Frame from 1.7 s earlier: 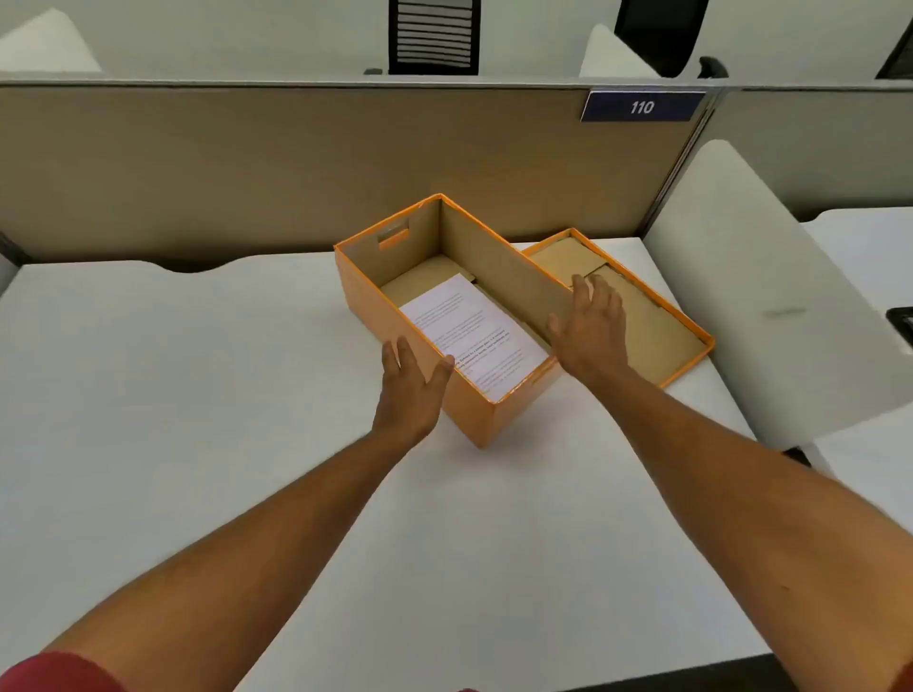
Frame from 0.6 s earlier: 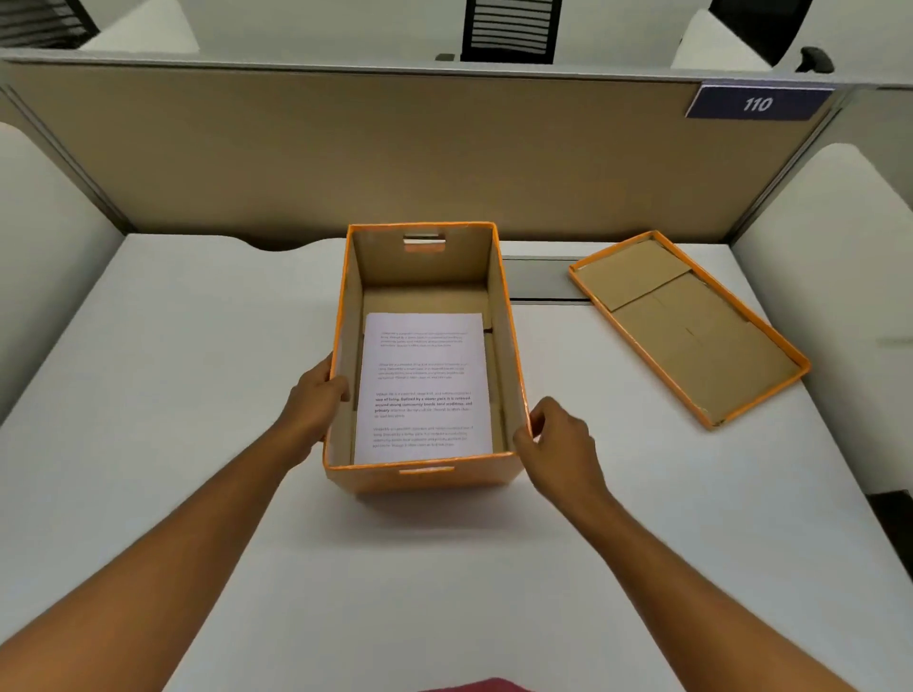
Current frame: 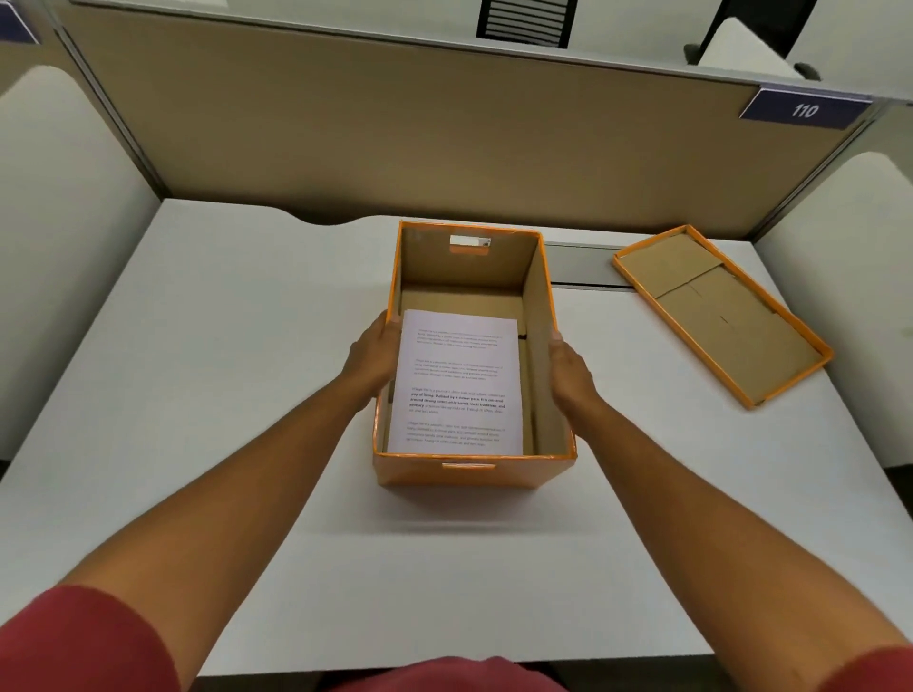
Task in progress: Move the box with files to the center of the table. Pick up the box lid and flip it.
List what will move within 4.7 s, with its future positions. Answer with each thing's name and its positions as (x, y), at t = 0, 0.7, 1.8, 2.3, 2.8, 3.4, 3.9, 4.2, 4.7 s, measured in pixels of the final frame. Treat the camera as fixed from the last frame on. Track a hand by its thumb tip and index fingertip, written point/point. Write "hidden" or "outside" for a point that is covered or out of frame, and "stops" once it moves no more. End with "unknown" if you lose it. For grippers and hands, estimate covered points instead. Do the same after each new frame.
orange cardboard box with papers: (468, 357) (422, 397) (380, 404) stops
orange box lid: (722, 312) (722, 312) (722, 312) (722, 312) (699, 362) (659, 392) (661, 417) (679, 391) (639, 374)
left hand: (401, 314)/(400, 315) (319, 371)/(322, 361) (492, 385)/(463, 333) (677, 407)/(655, 362) (672, 404)/(642, 380) (640, 413)/(625, 369) (631, 447)/(610, 395) (704, 384)/(664, 370) (736, 362)/(720, 340)
right hand: (559, 327)/(544, 344) (499, 393)/(488, 401) (531, 390)/(536, 381) (714, 398)/(728, 374) (668, 472)/(672, 436) (725, 413)/(760, 392) (764, 434)/(781, 404) (813, 387)/(852, 340) (728, 411)/(733, 388)

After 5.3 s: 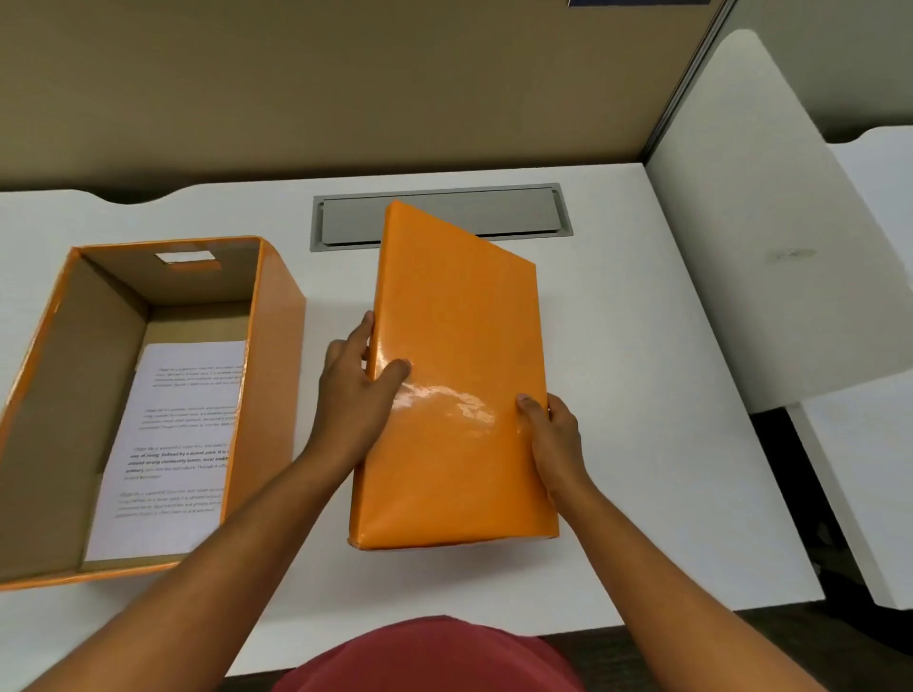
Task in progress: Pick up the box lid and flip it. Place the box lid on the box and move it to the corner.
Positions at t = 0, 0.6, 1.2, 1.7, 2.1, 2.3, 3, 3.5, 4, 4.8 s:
orange box lid: (456, 382) (297, 363) (163, 390) (189, 396) (196, 404) (197, 403) (209, 400) (241, 408) (254, 404) (185, 412)
left hand: (400, 349)/(368, 306) (138, 328)/(128, 304) outside (1, 390)/(12, 367) (20, 406)/outside (21, 405)/(0, 373) (24, 355)/(25, 343) (44, 269)/(72, 263) (46, 239)/(76, 246) outside
right hand: (524, 389)/(525, 391) (353, 371)/(386, 343) (145, 417)/(189, 378) (175, 419)/(205, 395) (186, 427)/(221, 394) (181, 430)/(240, 391) (210, 356)/(250, 339) (244, 263)/(246, 275) (238, 241)/(257, 221) (160, 427)/(226, 366)

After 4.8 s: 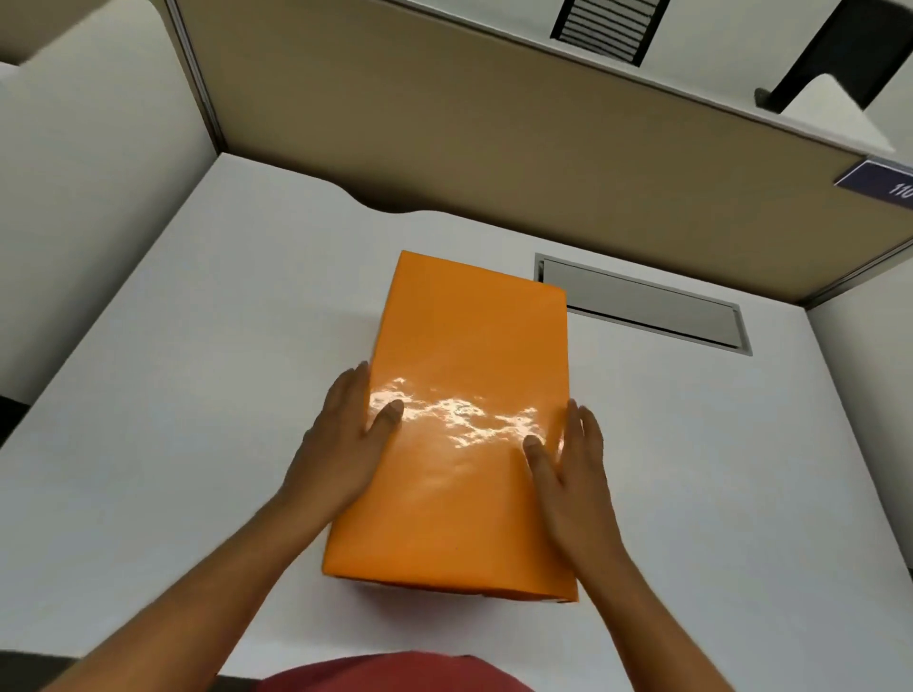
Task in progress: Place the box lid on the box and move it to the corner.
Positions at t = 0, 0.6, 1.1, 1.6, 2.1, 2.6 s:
orange cardboard box with papers: (449, 591) (449, 591) (418, 590) (178, 449) (139, 416) (154, 344)
orange box lid: (464, 421) (463, 411) (446, 422) (242, 300) (205, 271) (204, 217)
left hand: (396, 397)/(363, 357) (400, 419)/(352, 373) (408, 433)/(350, 387) (182, 303)/(159, 277) (168, 297)/(145, 239) (180, 247)/(186, 213)
right hand: (533, 439)/(574, 399) (511, 452)/(553, 409) (480, 456)/(523, 438) (255, 333)/(331, 328) (214, 320)/(268, 266) (198, 263)/(238, 228)

